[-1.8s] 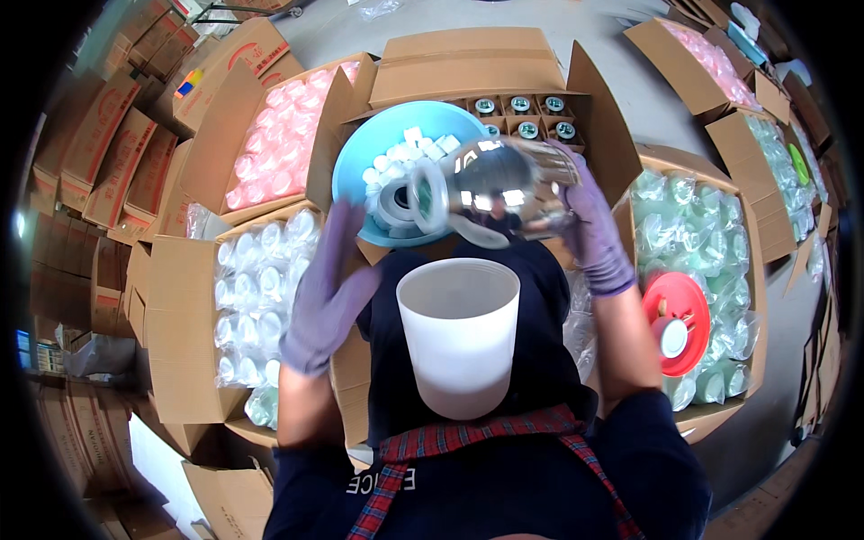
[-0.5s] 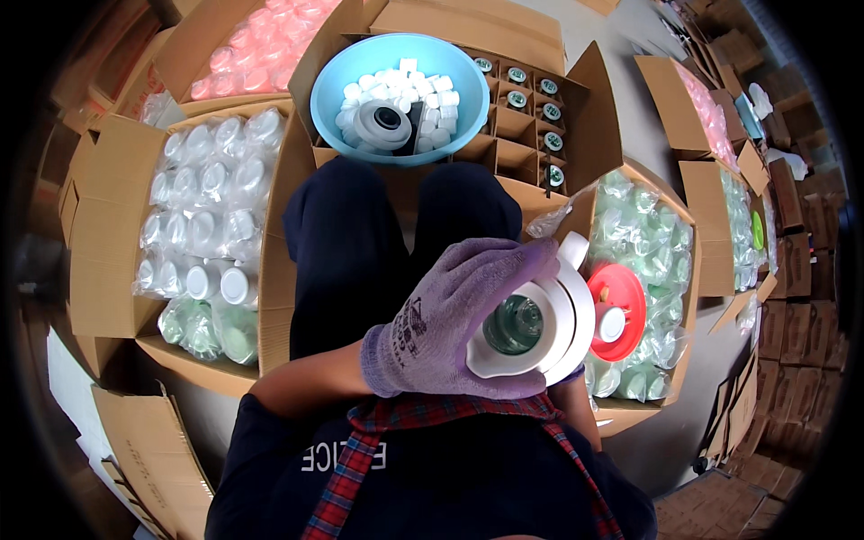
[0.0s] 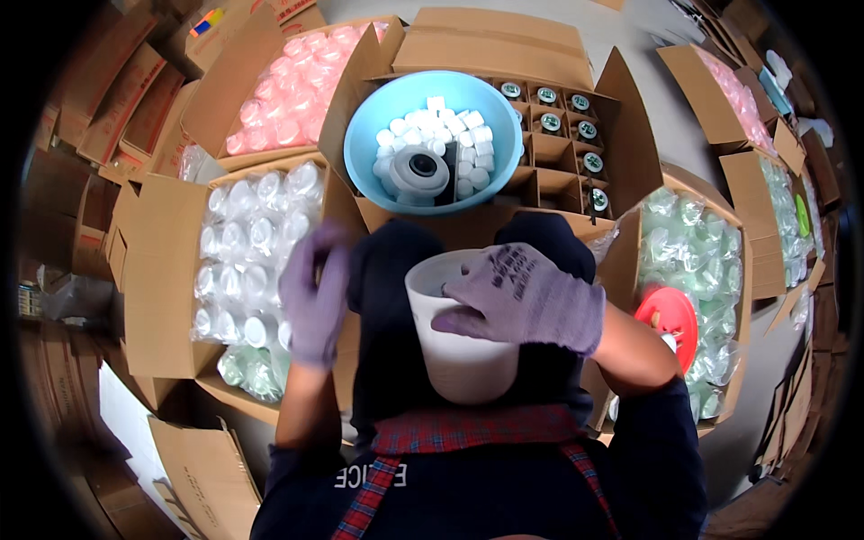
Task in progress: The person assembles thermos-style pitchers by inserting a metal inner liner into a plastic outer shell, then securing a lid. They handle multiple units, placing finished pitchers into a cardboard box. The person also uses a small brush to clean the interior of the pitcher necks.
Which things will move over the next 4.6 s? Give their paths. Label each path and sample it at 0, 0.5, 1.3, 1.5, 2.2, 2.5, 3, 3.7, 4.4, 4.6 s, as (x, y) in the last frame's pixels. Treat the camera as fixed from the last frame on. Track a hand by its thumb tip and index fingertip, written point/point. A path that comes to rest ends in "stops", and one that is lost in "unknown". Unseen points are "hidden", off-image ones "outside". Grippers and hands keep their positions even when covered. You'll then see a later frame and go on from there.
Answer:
white pitcher shell: (463, 331) (462, 311) (463, 326) (464, 327) (451, 323) (454, 324) (463, 328) (474, 392) (455, 359) (429, 338)
shiny silver inner liner: (508, 334) (464, 296) hidden hidden hidden hidden hidden hidden hidden hidden
grey base cap with black plug: (419, 171) (428, 161) (467, 264) (469, 263) (465, 264) (465, 268) (468, 264) (493, 402) (525, 341) (438, 300)
left hand: (364, 252)/(357, 233) (408, 163)/(397, 159) (421, 297)/(447, 258) (417, 293)/(448, 275) (395, 239)/(403, 216) (398, 249)/(414, 229) (416, 261)/(429, 236) (497, 318)/(510, 322) (425, 361)/(410, 369) (389, 322)/(387, 334)
right hand: (452, 334)/(474, 305) (469, 203)/(463, 147) (515, 280)/(483, 261) (521, 284)/(487, 268) (534, 466)/(463, 359) (502, 413)/(478, 313) (501, 397)/(477, 264) (530, 430)/(500, 417) (554, 336)/(561, 311) (671, 327)/(680, 310)

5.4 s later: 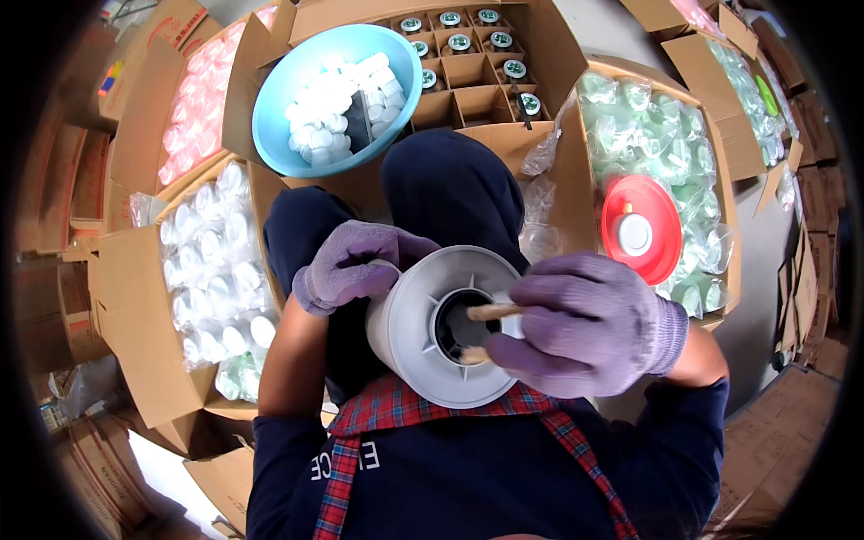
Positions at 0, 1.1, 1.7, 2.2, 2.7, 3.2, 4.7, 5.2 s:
white pitcher shell: (425, 331) (446, 307) (388, 270) (378, 239) (379, 269) (394, 276) (406, 291) (405, 299)
shiny silver inner liner: hidden hidden hidden (384, 201) (396, 252) hidden hidden hidden
grey base cap with black plug: (463, 327) (497, 301) (375, 212) hidden hidden hidden hidden hidden
small wooden-handled brush: (483, 354) (496, 280) (634, 222) stops
white stopper: hidden hidden hidden hidden hidden (388, 205) (405, 199) hidden
white cup lid: (632, 235) (632, 235) (632, 235) (632, 235) (632, 235) (632, 235) (626, 164) (335, 230)
left hand: (393, 275)/(380, 279) (447, 349)/(406, 325) (322, 327)/(330, 309) (337, 304)/(343, 293) (328, 311)/(331, 312) (345, 303)/(336, 307) (373, 325)/(366, 294) (378, 329)/(369, 302)
right hand: (533, 350)/(508, 338) (498, 272)/(507, 264) (655, 237)/(659, 235) (459, 127)/(449, 110) (336, 130)/(335, 130) (417, 242)/(370, 179) (652, 168)/(648, 137) (425, 239)/(381, 167)

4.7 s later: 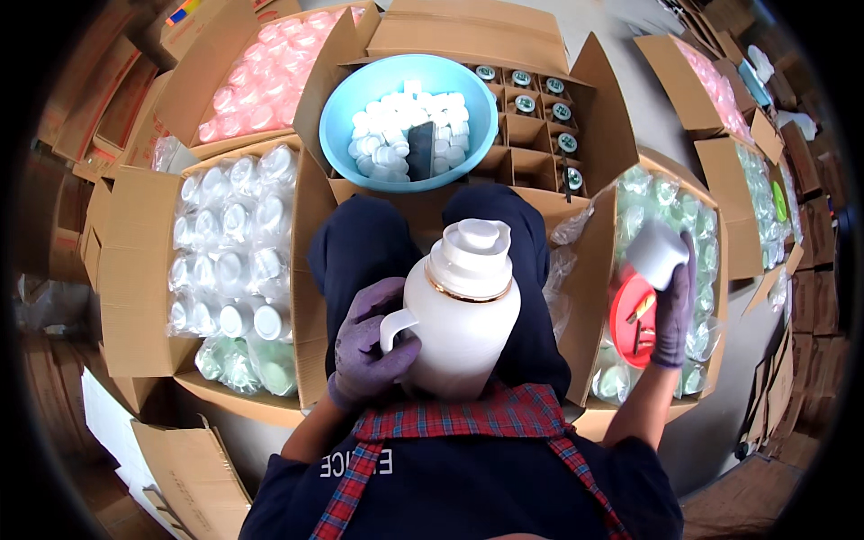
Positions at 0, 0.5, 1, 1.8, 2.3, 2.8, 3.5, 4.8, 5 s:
white pitcher shell: (456, 321) (454, 329) (460, 327) (454, 325) (455, 338) (463, 347) (472, 339) (440, 319) (451, 307)
white cup lid: (656, 254) (459, 252) (462, 249) (463, 237) (487, 284) (470, 287) (477, 266) (417, 239) (435, 227)
left hand: (415, 346)/(417, 315) (419, 351)/(418, 324) (429, 352)/(419, 323) (429, 272)/(423, 201) (425, 366)/(427, 269) (439, 371)/(416, 290) (450, 362)/(429, 292) (505, 368)/(472, 283) (510, 362)/(485, 282)
right hand: (673, 260)/(674, 233) (502, 280)/(479, 207) (490, 230)/(465, 199) (474, 219)/(453, 201) (497, 305)/(464, 233) (471, 300)/(462, 228) (470, 267)/(472, 206) (418, 255)/(419, 213) (450, 220)/(448, 193)

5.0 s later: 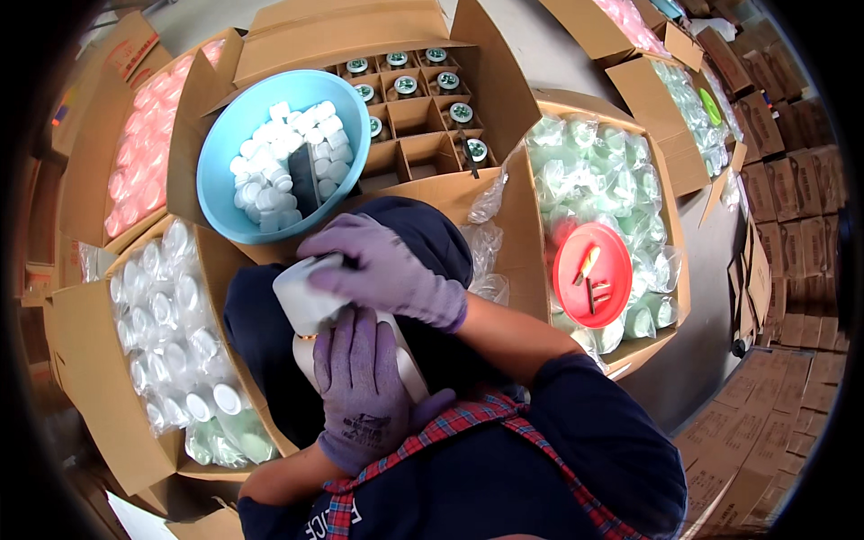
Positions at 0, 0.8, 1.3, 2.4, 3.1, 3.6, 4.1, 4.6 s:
white pitcher shell: (365, 358) (367, 369) (367, 369) (367, 369) (367, 369) (367, 369) (378, 374) (392, 354)
white cup lid: (311, 294) (327, 294) (327, 294) (327, 294) (327, 294) (327, 294) (341, 320) hidden
clear plastic bag: hidden (383, 150) (302, 144) (274, 157) (308, 185) (298, 223) (343, 312) (361, 310)
left hand: (443, 394)/(384, 329) (335, 244)/(267, 152) (228, 126)/(236, 131) (174, 217)/(188, 212) (255, 233)/(239, 226) (235, 264)/(237, 245) (347, 425)/(332, 412) (440, 376)/(450, 348)
right hand: (330, 272)/(322, 238) (375, 108)/(359, 119) (386, 154)/(378, 117) (357, 180)/(350, 131) (382, 156)/(377, 142) (370, 208)/(354, 201) (456, 392)/(450, 387) (493, 387)/(486, 383)

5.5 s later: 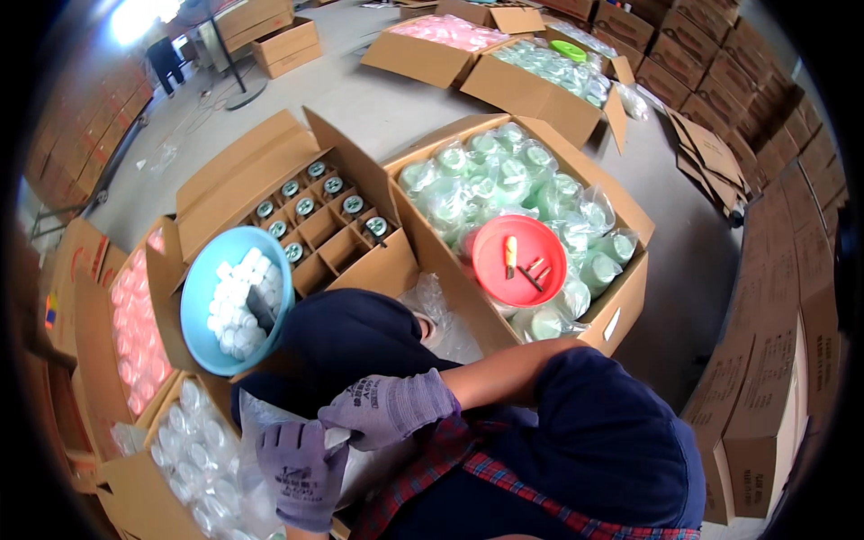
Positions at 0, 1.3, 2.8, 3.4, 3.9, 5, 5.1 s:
white pitcher shell: (344, 456) (539, 186) (529, 186) (529, 186) (529, 186) hidden hidden
clear plastic bag: (297, 443) (539, 180) (529, 184) (529, 184) (529, 184) hidden hidden
clear plastic bag: hidden hidden (277, 259) (308, 221) stops
green pitcher shell: hidden hidden (561, 173) (564, 188) (566, 152) (281, 395) (277, 394)
green base cap with black plug: hidden hidden hidden hidden (593, 141) (254, 354) (255, 355)
left hand: (345, 447)/(318, 430) (233, 366)/(224, 359) (295, 256)/(284, 228) (232, 311)/(217, 273) (232, 362)/(211, 335) (215, 401)/(211, 367) (215, 388)/(211, 358)
right hand: (355, 440)/(339, 424) (538, 219)/(549, 225) (526, 175)/(526, 158) (548, 191)/(564, 177) (582, 144)/(601, 127) (323, 329)/(303, 286) (308, 339)/(283, 300)

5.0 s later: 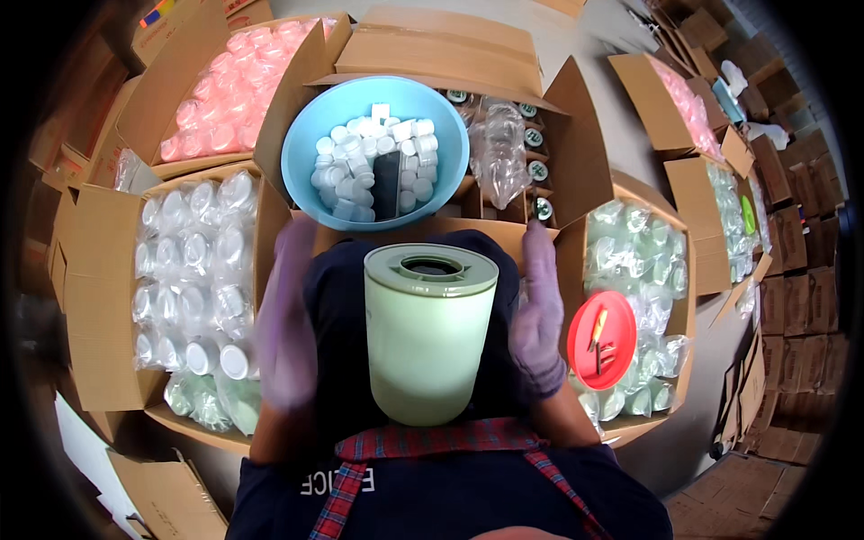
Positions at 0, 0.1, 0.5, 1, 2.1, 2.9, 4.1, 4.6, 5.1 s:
green pitcher shell: (428, 340) (421, 333) (432, 317) (433, 318) (433, 318) (435, 337) (294, 304) (434, 312) (427, 321)
green base cap with black plug: (431, 269) (422, 265) (435, 261) (412, 163) (440, 155) (336, 172) stops
left hand: (326, 276)/(347, 224) (339, 260)/(353, 211) (350, 417)/(402, 291) (400, 159)/(411, 138) (439, 183)/(428, 132) (401, 375)/(420, 307) (189, 291)/(215, 263) (381, 220)/(387, 197) (373, 210)/(398, 208)
right hand: (505, 300)/(521, 242) (490, 299)/(491, 234) (504, 262)/(483, 220) (440, 186)/(443, 142) (443, 156)/(435, 159) (528, 316)/(518, 286) (388, 350)/(384, 275) (544, 415)/(577, 375) (516, 412)/(542, 384)

